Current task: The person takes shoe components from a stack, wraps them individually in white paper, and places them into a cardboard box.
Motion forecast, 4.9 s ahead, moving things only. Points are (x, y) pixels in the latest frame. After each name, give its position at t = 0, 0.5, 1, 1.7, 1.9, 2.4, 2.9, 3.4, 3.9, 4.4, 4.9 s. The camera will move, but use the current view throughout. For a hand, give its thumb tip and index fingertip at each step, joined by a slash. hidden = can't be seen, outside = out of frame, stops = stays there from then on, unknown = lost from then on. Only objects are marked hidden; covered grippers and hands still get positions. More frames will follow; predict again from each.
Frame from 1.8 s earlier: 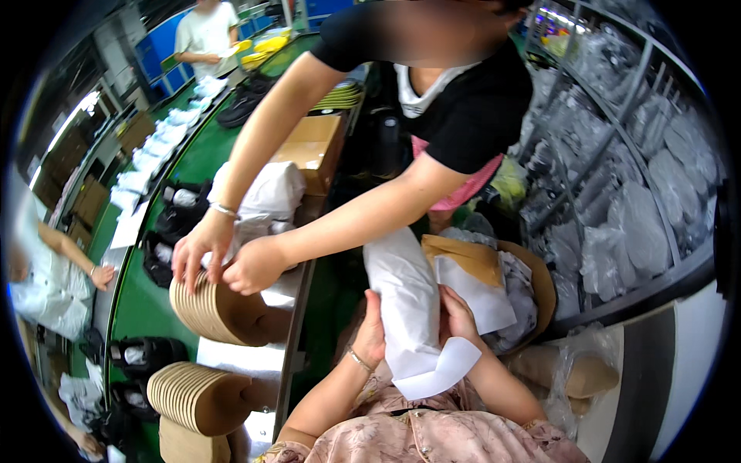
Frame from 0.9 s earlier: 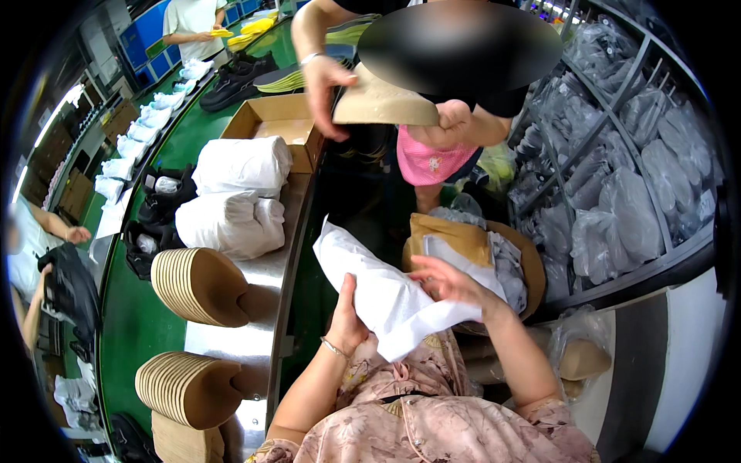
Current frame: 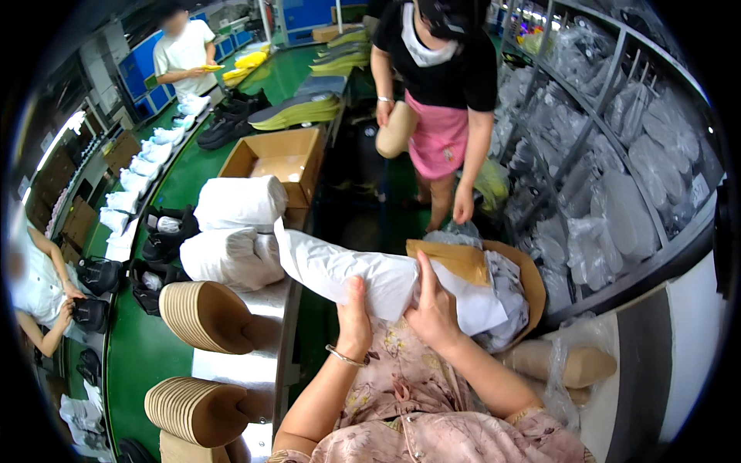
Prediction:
shoe insert wrapped in white paper: (350, 273) (326, 267) (315, 262) (322, 265) (342, 262) (358, 257) (368, 275) (363, 267) (327, 213) (279, 106) (267, 69)
left hand: (350, 277)/(360, 267) (314, 278)/(346, 251) (307, 286)/(337, 252) (321, 279)/(335, 256) (354, 283)/(349, 251) (335, 252)/(309, 231) (306, 235)/(323, 232) (286, 217)/(315, 219) (230, 204)/(276, 175) (231, 130)/(248, 136) (223, 110)/(225, 118)
right hand: (402, 300)/(424, 253) (413, 295)/(403, 280) (394, 288)/(383, 273) (408, 273)/(400, 259) (365, 304)/(397, 261) (394, 297)/(413, 267) (393, 316)/(426, 270) (390, 298)/(400, 261) (376, 250)/(388, 214) (314, 107)/(326, 96) (277, 68)/(288, 54)

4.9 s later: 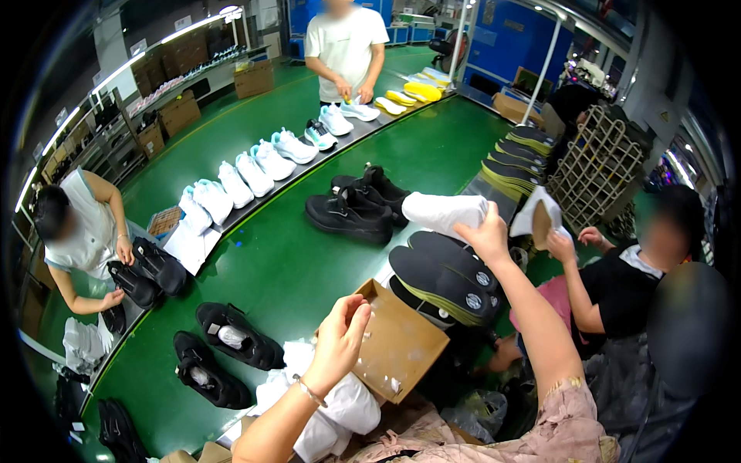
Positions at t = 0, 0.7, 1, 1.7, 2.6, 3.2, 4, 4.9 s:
shoe insert wrapped in white paper: (446, 213) (383, 191) (376, 194) (368, 201) hidden hidden hidden hidden
shoe insert wrapped in white paper: (295, 419) (295, 419) (295, 419) (295, 419) (295, 419) (295, 419) (291, 415) (269, 394)
black sneaker: (373, 193) (373, 193) (360, 187) (358, 197) (357, 205) (350, 210) stops
left hand: (365, 311)/(363, 302) (370, 218)/(360, 216) (369, 196)/(354, 188) (362, 191)/(359, 191) (364, 196)/(352, 190) (291, 216)/(270, 195) (287, 417)/(274, 414) (231, 382)/(266, 361)
right hand: (457, 227)/(480, 208) (387, 204)/(394, 190) (383, 211)/(388, 196) (375, 213)/(379, 199) (371, 210)/(371, 199) (384, 274)/(377, 269) (318, 461)/(309, 425) (316, 429)/(305, 389)

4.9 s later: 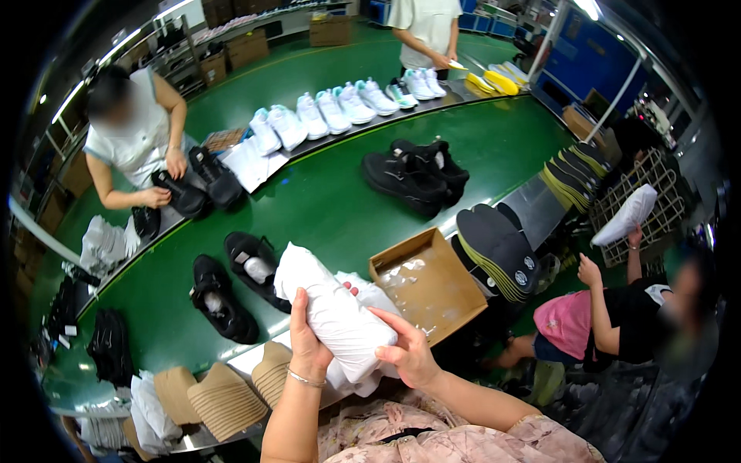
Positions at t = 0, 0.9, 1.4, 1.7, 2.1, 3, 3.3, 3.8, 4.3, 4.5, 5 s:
shoe insert wrapped in white paper: (333, 310) (443, 200) (502, 191) (498, 189) (462, 198) (386, 216) (381, 221) (382, 209) (383, 196) (394, 195) (392, 185)
black sneaker: (403, 184) (403, 184) (395, 189) (395, 190) (387, 185) (367, 210) (370, 209) (370, 214) (388, 201) (392, 197) (382, 190)
left hand: (295, 290)/(331, 279) (423, 181)/(425, 194) (412, 193)/(407, 190) (349, 179)/(357, 184) (380, 175)/(374, 179) (371, 206)/(364, 210) (374, 207)/(368, 208) (378, 211)/(372, 211) (364, 175)/(362, 179) (384, 177)/(371, 176) (452, 276)/(446, 243)
right hand: (379, 353)/(370, 312) (456, 224)/(469, 211) (517, 212)/(525, 203) (513, 208)/(519, 199) (479, 215)/(491, 196) (397, 231)/(397, 202) (393, 233)/(394, 214) (383, 227)/(384, 219) (411, 197)/(409, 185) (470, 189)/(468, 182) (489, 305)/(486, 297)

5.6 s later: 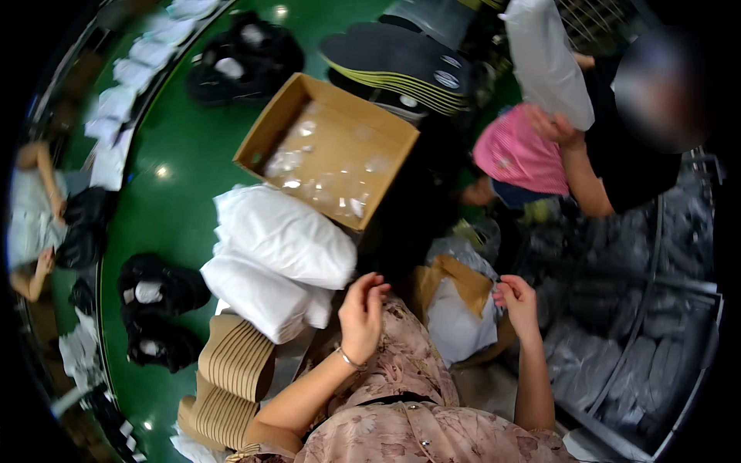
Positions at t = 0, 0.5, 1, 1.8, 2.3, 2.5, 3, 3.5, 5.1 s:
tan cardboard shoe insert: hidden hidden hidden hidden hidden hidden hidden (245, 426) (380, 376)
left hand: (375, 289)/(374, 275) (371, 328)/(368, 318) (371, 330)/(368, 320) (352, 368)/(348, 363) (232, 388)/(222, 385) (237, 406)/(230, 405) (215, 428)/(200, 421) (232, 419)/(229, 408) (367, 357)/(376, 353)
right hand: (502, 286)/(500, 279) (479, 332)/(477, 327) (442, 341)/(440, 336) (375, 352)/(374, 345) (273, 377)/(268, 369) (262, 385)/(260, 377) (249, 426)/(251, 426) (242, 414)/(241, 420) (465, 337)/(460, 334)

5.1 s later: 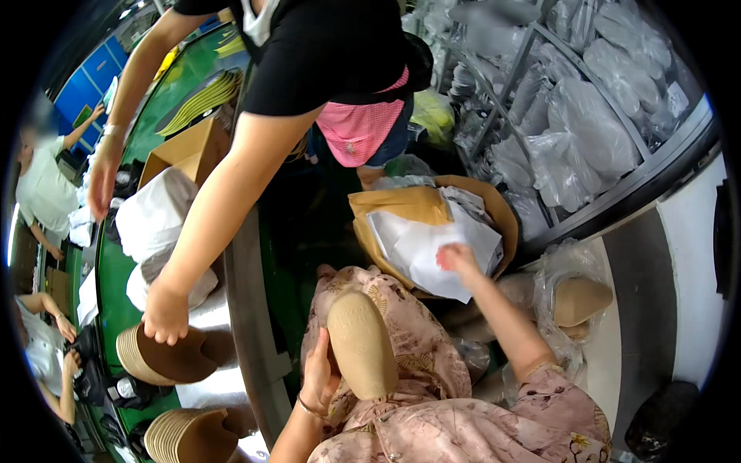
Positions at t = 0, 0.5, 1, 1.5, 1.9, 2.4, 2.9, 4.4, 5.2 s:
tan cardboard shoe insert: (361, 345) (365, 347) (367, 344) (368, 346) (371, 346) (377, 325) (348, 360) stops
white paper sheet: (426, 249) (432, 256) (434, 255) (433, 255) (431, 253) (426, 254) (431, 272) (399, 305) (392, 320)
left hand: (324, 330)/(342, 325) (332, 330)/(347, 330) (333, 325)/(349, 327) (334, 329)/(348, 329) (339, 329)/(352, 329) (362, 318)/(356, 300) (399, 293)/(397, 299) (345, 321)/(350, 323) (313, 339)/(320, 341)
right hand: (443, 247)/(438, 250) (441, 301)/(446, 300) (456, 297)/(458, 295) (446, 296)/(449, 294) (445, 298)/(450, 299) (435, 284)/(435, 285) (407, 305)/(401, 302) (503, 229)/(497, 228) (423, 267)/(424, 264)

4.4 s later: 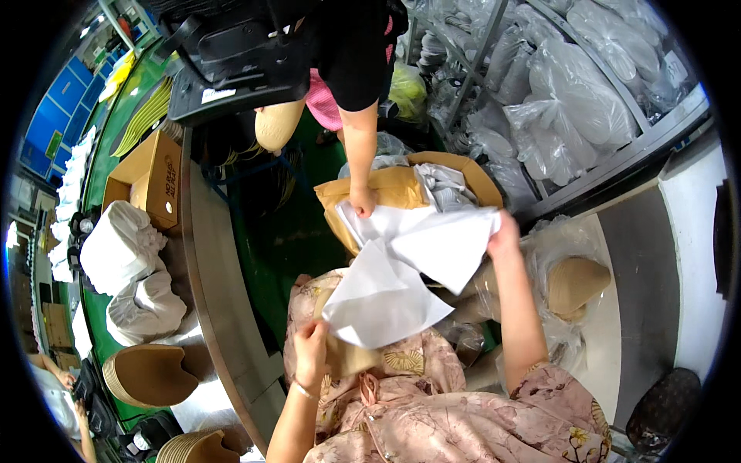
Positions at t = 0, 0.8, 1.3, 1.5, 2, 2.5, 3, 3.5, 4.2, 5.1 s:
tan cardboard shoe insert: (345, 347) (345, 347) (345, 347) (345, 347) (345, 347) (289, 333) (305, 282) (345, 312) (309, 293) (307, 290)
white paper sheet: (380, 301) (375, 314) (353, 312) (346, 324) (344, 323) (349, 310) (371, 334) (362, 301) (366, 318) (351, 320)
white paper sheet: (446, 243) (428, 243) stops
left hand: (324, 324)/(331, 326) (294, 348)/(300, 349) (297, 351)/(302, 352) (295, 356)/(300, 359) (290, 363)/(294, 367) (277, 349)/(284, 351) (300, 317)/(292, 302) (318, 329)/(315, 310) (336, 331)/(323, 314) (336, 335)/(333, 324)
right hand: (488, 210)/(481, 209) (406, 252)/(406, 248) (388, 280)/(388, 278) (361, 294)/(364, 299) (368, 327)/(360, 288) (387, 296)/(371, 289) (318, 337)/(321, 328) (297, 251)/(286, 238) (303, 283)/(299, 268) (309, 335)/(309, 268)

